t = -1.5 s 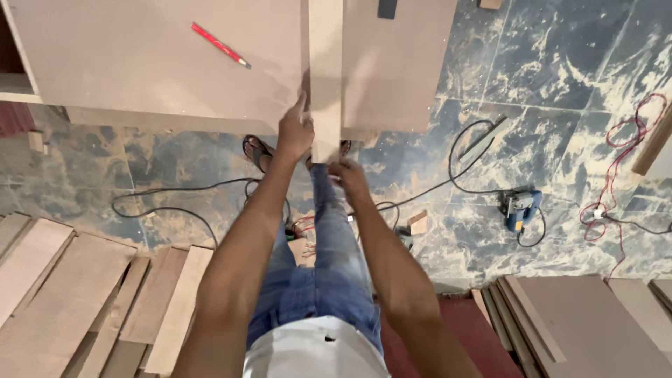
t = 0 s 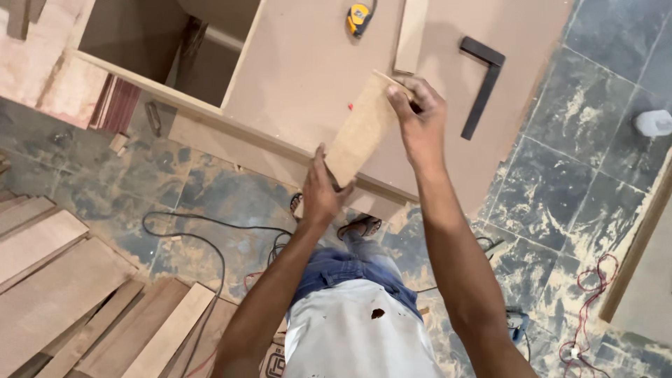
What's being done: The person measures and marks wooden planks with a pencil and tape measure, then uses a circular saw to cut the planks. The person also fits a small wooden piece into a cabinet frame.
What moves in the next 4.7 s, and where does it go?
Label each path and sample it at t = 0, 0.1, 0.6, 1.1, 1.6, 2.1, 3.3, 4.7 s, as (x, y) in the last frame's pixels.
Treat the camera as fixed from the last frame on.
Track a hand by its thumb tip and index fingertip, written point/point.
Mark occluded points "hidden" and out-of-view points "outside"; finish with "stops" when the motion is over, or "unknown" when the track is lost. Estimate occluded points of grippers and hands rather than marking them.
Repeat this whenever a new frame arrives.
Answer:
pale wooden plank: (360, 128) (336, 121) (295, 124) (301, 89) (299, 90) (296, 90) (303, 101) (290, 107)
pale wooden plank: (412, 31) (412, 31) (412, 31) (412, 31) (412, 31) (412, 31) (412, 31) (404, 165)
red pencil: (351, 107) (351, 107) (359, 118) (368, 114) (305, 55) (298, 68) (344, 63) (446, 114)
left hand: (359, 180)/(318, 144) (334, 175)/(299, 145) (304, 141)/(276, 122) (311, 95)/(293, 64) (311, 78)/(300, 53) (308, 73)/(300, 55) (307, 78)/(302, 58) (408, 136)/(411, 139)
right hand: (392, 87)/(393, 80) (371, 84)/(374, 72) (356, 138)/(367, 128) (358, 110)/(362, 110) (300, 44)/(300, 31) (290, 54)/(293, 49) (339, 55)/(340, 53) (430, 98)/(421, 100)

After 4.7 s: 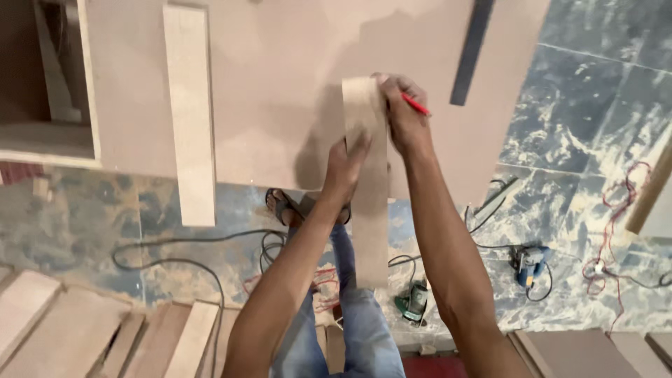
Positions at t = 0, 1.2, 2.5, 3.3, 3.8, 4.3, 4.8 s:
pale wooden plank: (368, 181) (363, 124) stops
red pencil: (413, 103) (366, 56) (364, 51) (393, 68) (403, 93) stops
left hand: (364, 138)/(371, 137) (337, 100)/(339, 64) (334, 100)/(341, 69) (334, 102)/(332, 65) (328, 163)/(333, 156) (502, 309)/(503, 271) (594, 290)/(582, 260)
right hand: (382, 82)/(370, 82) (351, 51)/(355, 40) (354, 48)/(357, 39) (391, 68)/(396, 42) (376, 192)/(386, 170) (516, 249)/(513, 234) (547, 279)/(543, 281)

